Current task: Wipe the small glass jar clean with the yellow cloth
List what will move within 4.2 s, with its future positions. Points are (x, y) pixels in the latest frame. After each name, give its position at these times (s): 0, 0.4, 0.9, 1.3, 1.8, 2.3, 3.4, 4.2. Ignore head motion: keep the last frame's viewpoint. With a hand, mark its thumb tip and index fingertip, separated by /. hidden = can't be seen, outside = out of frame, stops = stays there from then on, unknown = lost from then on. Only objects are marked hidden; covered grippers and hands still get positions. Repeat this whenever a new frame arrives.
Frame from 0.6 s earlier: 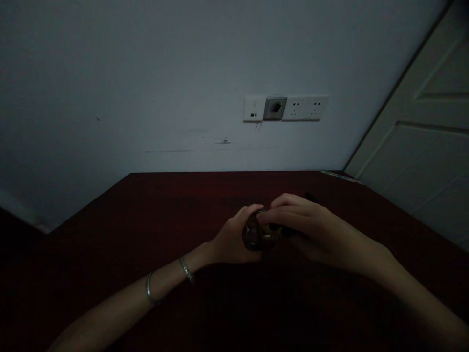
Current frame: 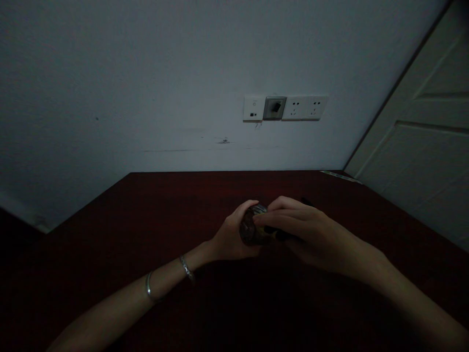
small glass jar: (254, 225) (250, 223) (253, 229) (248, 222) (247, 220) (247, 221) (244, 222) (245, 215)
yellow and black cloth: (277, 234) (271, 227) (273, 229) (266, 245) (263, 244) (269, 229) (277, 226) (276, 226)
left hand: (261, 248)/(258, 203) (263, 246)/(254, 199) (262, 251)/(257, 203) (261, 249)/(254, 201) (261, 246)/(252, 199) (260, 242)/(248, 199) (260, 248)/(244, 200) (263, 245)/(248, 197)
right hand: (285, 232)/(254, 229) (269, 228)/(252, 215) (275, 225)/(254, 216) (264, 240)/(250, 234) (264, 241)/(248, 235) (269, 224)/(250, 216) (264, 226)/(256, 212) (270, 228)/(256, 215)

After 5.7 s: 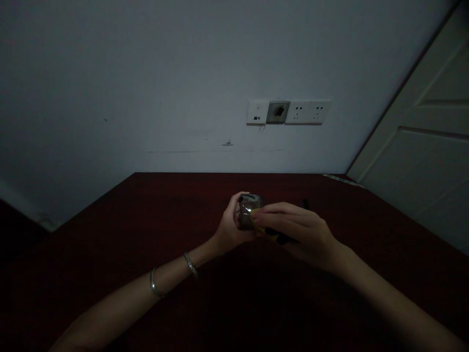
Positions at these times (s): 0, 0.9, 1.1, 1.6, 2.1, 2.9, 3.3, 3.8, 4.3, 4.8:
small glass jar: (249, 211) (249, 221) (250, 221) (250, 221) (250, 213) (255, 225) (251, 221) (249, 217) (252, 220) (254, 223)
yellow and black cloth: (276, 235) (279, 225) (279, 227) (277, 227) (270, 243) (280, 224) (277, 230) (269, 245) (276, 228) (276, 222)
left hand: (267, 239)/(250, 197) (266, 249)/(253, 202) (267, 248)/(254, 202) (265, 247)/(252, 201) (268, 243)/(251, 198) (268, 251)/(254, 204) (270, 248)/(253, 202) (272, 245)/(250, 199) (272, 248)/(250, 200) (269, 248)/(253, 203)
right hand: (271, 231)/(253, 223) (269, 224)/(258, 213) (270, 226)/(258, 216) (272, 225)/(258, 216) (271, 235)/(253, 229) (268, 221)/(260, 211) (271, 228)/(256, 220) (269, 237)/(251, 229) (269, 226)/(256, 215) (270, 223)/(260, 212)

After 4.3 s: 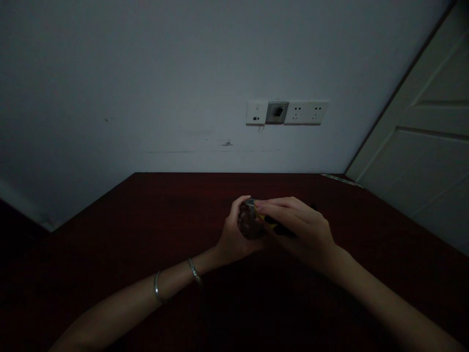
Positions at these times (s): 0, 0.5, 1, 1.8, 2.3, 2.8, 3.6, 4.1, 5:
yellow and black cloth: (275, 226) (275, 221) (267, 249) (276, 230) (278, 228) (280, 218) (283, 217) (282, 227) (282, 219)
left hand: (272, 246)/(250, 199) (269, 246)/(253, 202) (268, 243)/(248, 197) (269, 244)/(249, 198) (269, 244)/(250, 200) (270, 245)/(253, 201) (270, 240)/(260, 207) (269, 232)/(257, 203) (270, 239)/(257, 207)
right hand: (268, 224)/(256, 214) (269, 221)/(260, 210) (267, 239)/(248, 234) (269, 229)/(256, 218) (270, 228)/(258, 216) (269, 216)/(264, 202) (274, 218)/(267, 205) (273, 227)/(260, 218) (272, 220)/(266, 207)

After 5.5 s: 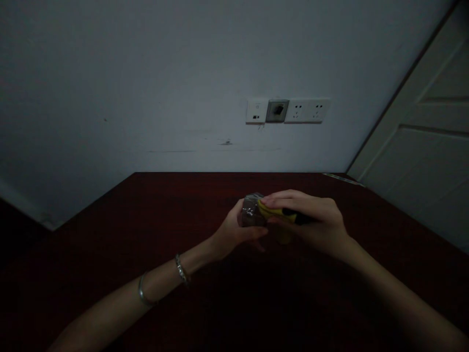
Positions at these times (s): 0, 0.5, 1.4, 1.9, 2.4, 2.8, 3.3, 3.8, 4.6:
small glass jar: (252, 212) (254, 214) (252, 212) (246, 209) (240, 201) (243, 207) stops
yellow and black cloth: (283, 217) (286, 218) (278, 224) (261, 207) (249, 222) (253, 212) stops
left hand: (270, 235)/(260, 202) (271, 237)/(262, 203) (272, 233)/(255, 203) (263, 224)/(245, 200) (258, 222)/(242, 197) (263, 223)/(245, 198) (263, 222)/(248, 197) (264, 222)/(248, 194) (261, 222)/(246, 193)
right hand: (272, 220)/(264, 208) (274, 222)/(266, 210) (275, 219)/(255, 215) (259, 207)/(244, 201) (247, 220)/(232, 217) (252, 211)/(239, 209) (250, 209)/(240, 204) (252, 207)/(240, 205) (252, 208)/(236, 206)

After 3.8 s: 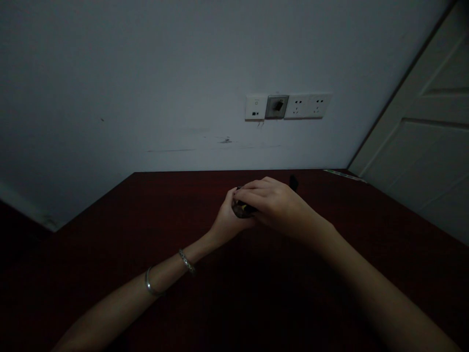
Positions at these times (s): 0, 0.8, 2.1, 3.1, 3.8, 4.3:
small glass jar: (242, 205) (239, 205) (245, 200) (252, 199) (246, 204) (247, 206)
yellow and black cloth: (249, 208) (246, 210) (264, 200) (267, 194) (265, 201) (271, 202)
left hand: (262, 221)/(245, 192) (259, 220)/(243, 190) (253, 209)/(251, 203) (259, 225)/(250, 186) (265, 229)/(248, 193) (265, 230)/(248, 194)
right hand: (249, 205)/(235, 203) (247, 206)/(231, 205) (255, 233)/(251, 164) (248, 209)/(261, 159) (260, 180)/(257, 160) (258, 187)/(251, 177)

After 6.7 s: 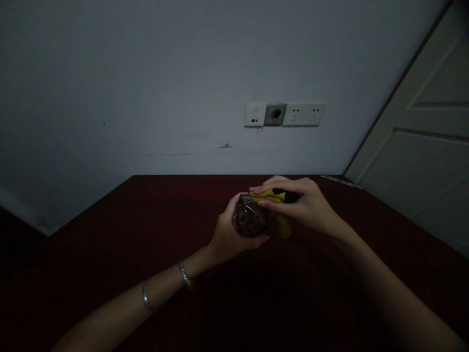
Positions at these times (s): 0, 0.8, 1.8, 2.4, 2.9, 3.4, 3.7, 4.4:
left hand: (268, 239)/(249, 194) (269, 238)/(254, 198) (268, 236)/(250, 198) (268, 232)/(248, 196) (267, 229)/(250, 196) (268, 231)/(250, 194) (270, 233)/(251, 196) (269, 235)/(251, 193)
right hand: (261, 206)/(252, 192) (263, 211)/(252, 198) (258, 215)/(247, 205) (258, 213)/(246, 204) (258, 210)/(246, 203) (257, 206)/(247, 196) stops

